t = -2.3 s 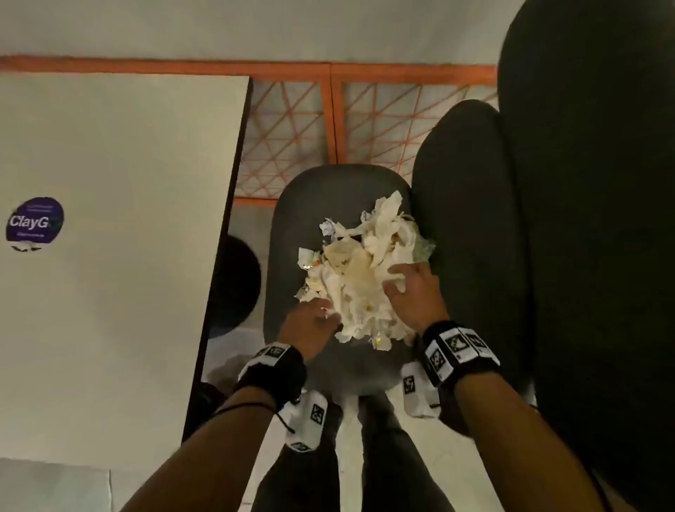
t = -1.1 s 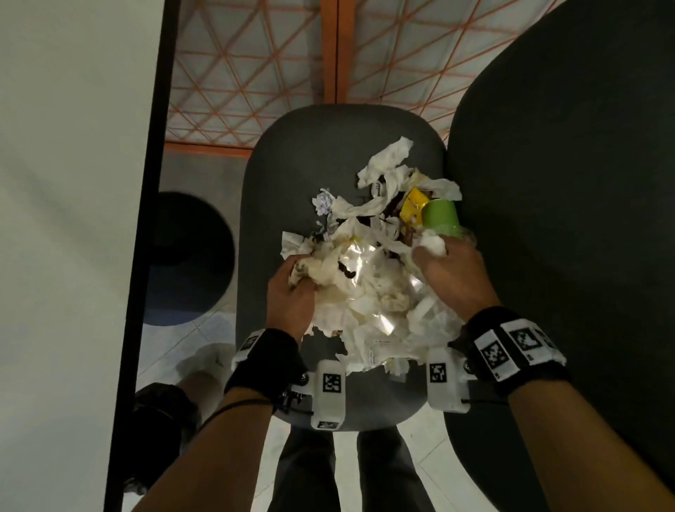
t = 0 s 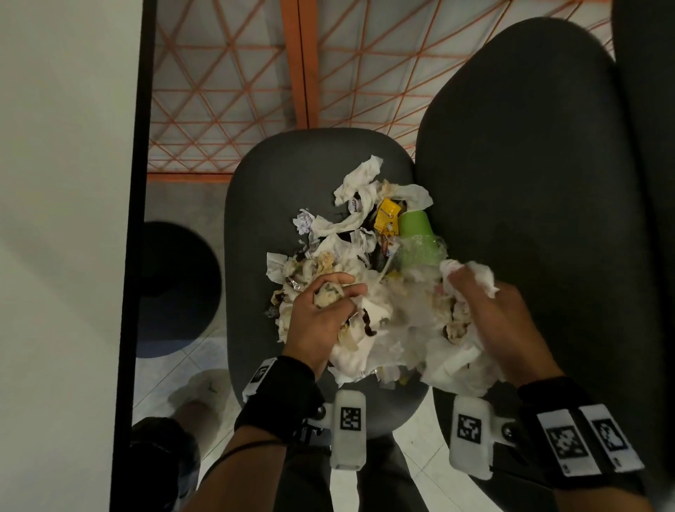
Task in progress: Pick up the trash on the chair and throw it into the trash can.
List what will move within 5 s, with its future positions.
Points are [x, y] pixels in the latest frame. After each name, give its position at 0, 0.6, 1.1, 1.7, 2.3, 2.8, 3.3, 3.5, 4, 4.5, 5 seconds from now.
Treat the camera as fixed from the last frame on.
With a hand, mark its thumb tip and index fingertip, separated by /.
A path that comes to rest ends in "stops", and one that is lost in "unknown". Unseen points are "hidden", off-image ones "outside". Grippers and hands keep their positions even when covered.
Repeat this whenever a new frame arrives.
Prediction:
stained crumpled napkin wad: [329, 296] [320, 310] [323, 324] [294, 317] [277, 300] [298, 262] [294, 265] [284, 266] [232, 323] [230, 446] outside
bunch of white tissues: [464, 317] [421, 335] [414, 340] [437, 353] [435, 350] [408, 373] [363, 333] [355, 324] [344, 296] [304, 397] [198, 503]
left hand: [351, 305]/[351, 286] [352, 311]/[345, 309] [344, 335]/[346, 308] [323, 325]/[324, 314] [306, 304]/[305, 301] [322, 264]/[322, 267] [339, 278]/[295, 246] [312, 279]/[280, 250] [250, 308]/[233, 309] [235, 456]/[216, 456] outside
right hand: [449, 267]/[436, 274] [413, 303]/[413, 300] [406, 315]/[414, 309] [439, 322]/[429, 310] [435, 313]/[419, 323] [368, 334]/[398, 381] [338, 321]/[336, 324] [324, 313]/[321, 313] [289, 250]/[307, 279] [245, 417]/[253, 392] outside

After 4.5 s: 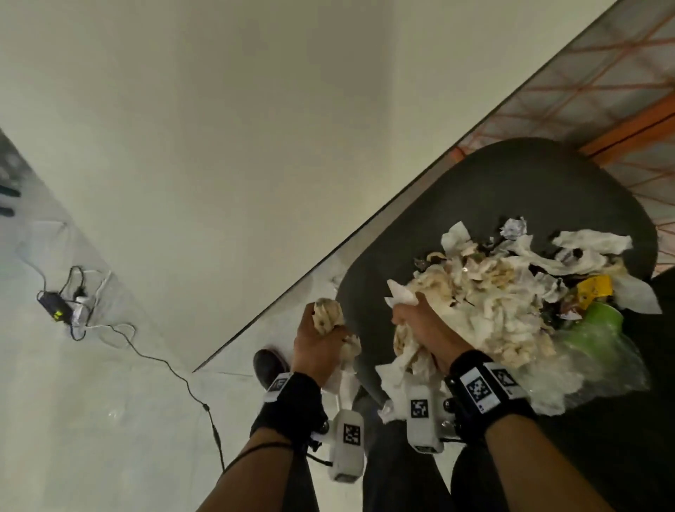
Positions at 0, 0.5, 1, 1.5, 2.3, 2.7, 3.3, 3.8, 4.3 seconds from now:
stained crumpled napkin wad: [329, 317] [193, 307] [197, 269] [210, 260] stops
bunch of white tissues: [406, 343] [252, 322] [205, 259] [221, 258] [225, 289] stops
large bundle of crumpled tissues: hidden hidden hidden hidden [482, 332] [482, 332] [482, 332] [482, 332] [498, 321]
left hand: [347, 328]/[339, 315] [179, 318]/[173, 308] [195, 281]/[172, 271] [208, 281]/[187, 258] [293, 397]/[302, 374] [393, 415]/[431, 395] [429, 413]/[434, 400] [438, 369]/[442, 362] [463, 329]/[474, 275]
right hand: [387, 315]/[392, 303] [221, 321]/[229, 311] [194, 273]/[194, 255] [214, 270]/[211, 244] [358, 381]/[349, 371] [417, 414]/[444, 403] [419, 410]/[442, 397] [450, 379]/[461, 377] [495, 354]/[555, 357]

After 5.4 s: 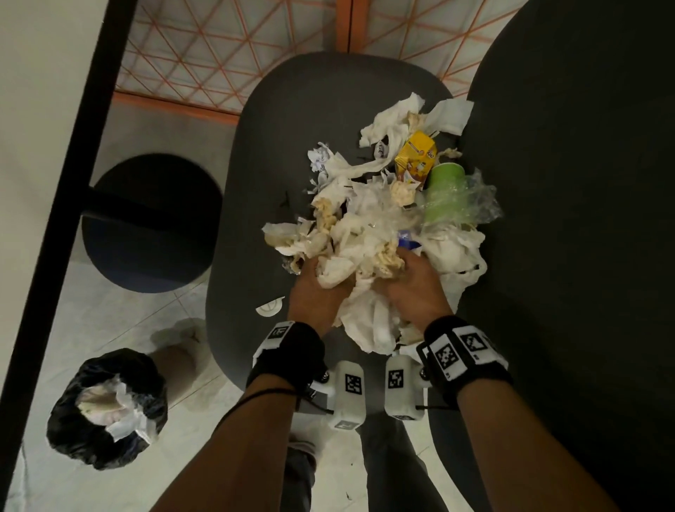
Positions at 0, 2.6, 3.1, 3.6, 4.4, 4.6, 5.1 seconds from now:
large bundle of crumpled tissues: [365, 264] [413, 304] [357, 291] [222, 388] [25, 452] [81, 418] [95, 418]
left hand: [357, 276]/[332, 254] [427, 326]/[403, 268] [382, 307]/[336, 244] [227, 391]/[196, 355] [13, 478]/[12, 467] [92, 439]/[32, 436] [124, 422]/[113, 401]

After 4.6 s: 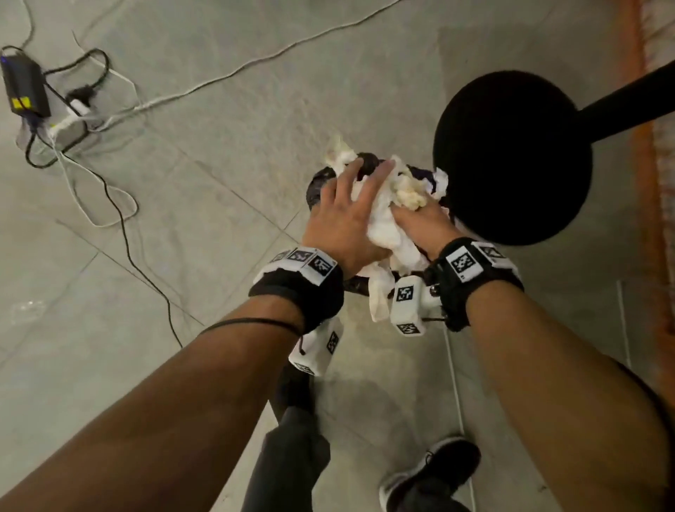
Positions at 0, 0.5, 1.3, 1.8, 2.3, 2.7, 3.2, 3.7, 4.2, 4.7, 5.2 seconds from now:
large bundle of crumpled tissues: [392, 211] [389, 226] [505, 289] [631, 358] stops
left hand: [392, 248]/[382, 166] [382, 260]/[390, 229] outside outside outside outside outside outside outside outside outside
right hand: [377, 202]/[384, 191] [413, 239]/[421, 203] outside outside outside outside outside outside outside outside outside

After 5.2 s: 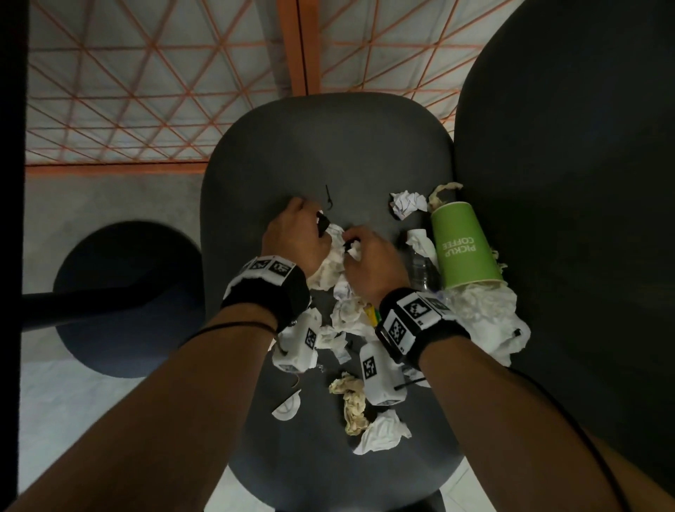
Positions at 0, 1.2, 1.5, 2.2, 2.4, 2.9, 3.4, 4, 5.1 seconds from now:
tissue bunch with black scrap: [328, 248] [346, 221] [324, 214] [357, 246] [387, 282] [324, 330] outside outside outside
yellow wrapper with crumpled white paper: [369, 308] [437, 325] [453, 357] [485, 375] [494, 385] [518, 405] [395, 468] outside outside
left hand: [325, 234]/[319, 215] [343, 209]/[336, 189] [325, 201]/[312, 182] [359, 233]/[351, 223] [384, 290]/[392, 254] [306, 298]/[301, 296] outside outside outside
right hand: [347, 257]/[343, 237] [427, 253]/[442, 239] [452, 292]/[466, 273] [493, 309]/[504, 288] [501, 317]/[512, 297] [539, 356]/[565, 374] [348, 470]/[338, 475] outside outside

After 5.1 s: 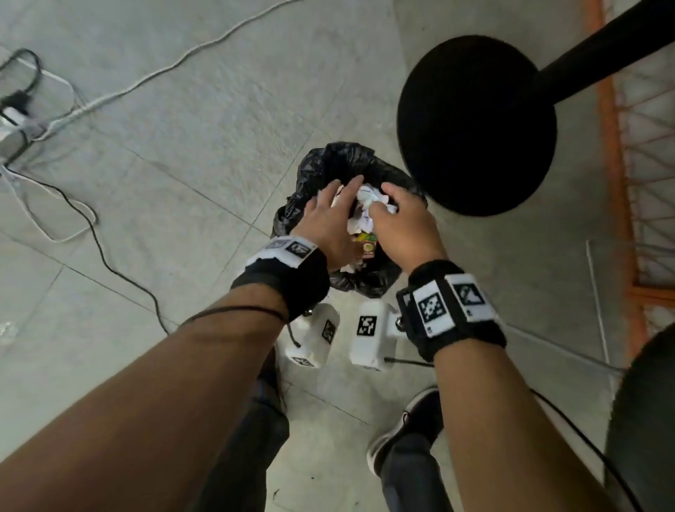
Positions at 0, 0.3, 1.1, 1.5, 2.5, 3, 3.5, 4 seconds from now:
tissue bunch with black scrap: [337, 209] [357, 218] hidden hidden hidden hidden hidden hidden
left hand: [365, 244]/[355, 179] [357, 384]/[359, 345] outside outside outside outside outside outside
right hand: [374, 202]/[379, 183] [422, 404]/[410, 369] outside outside outside outside outside outside

